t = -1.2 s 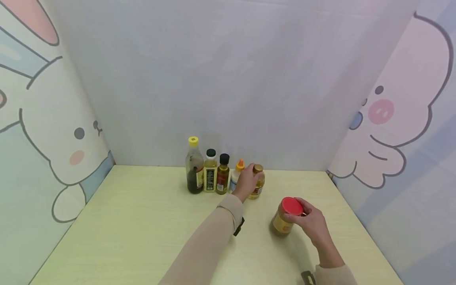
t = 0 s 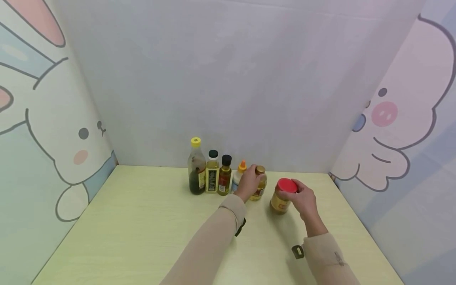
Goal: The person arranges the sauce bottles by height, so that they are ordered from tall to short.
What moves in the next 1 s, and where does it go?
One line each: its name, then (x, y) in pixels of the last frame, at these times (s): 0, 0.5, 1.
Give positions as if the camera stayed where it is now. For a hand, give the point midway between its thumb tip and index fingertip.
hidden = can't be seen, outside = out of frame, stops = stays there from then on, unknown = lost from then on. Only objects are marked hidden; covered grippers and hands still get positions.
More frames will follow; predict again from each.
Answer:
peanut butter jar with red lid: (282, 196) (279, 188) (277, 185)
right hand: (288, 187) (286, 178) (284, 176)

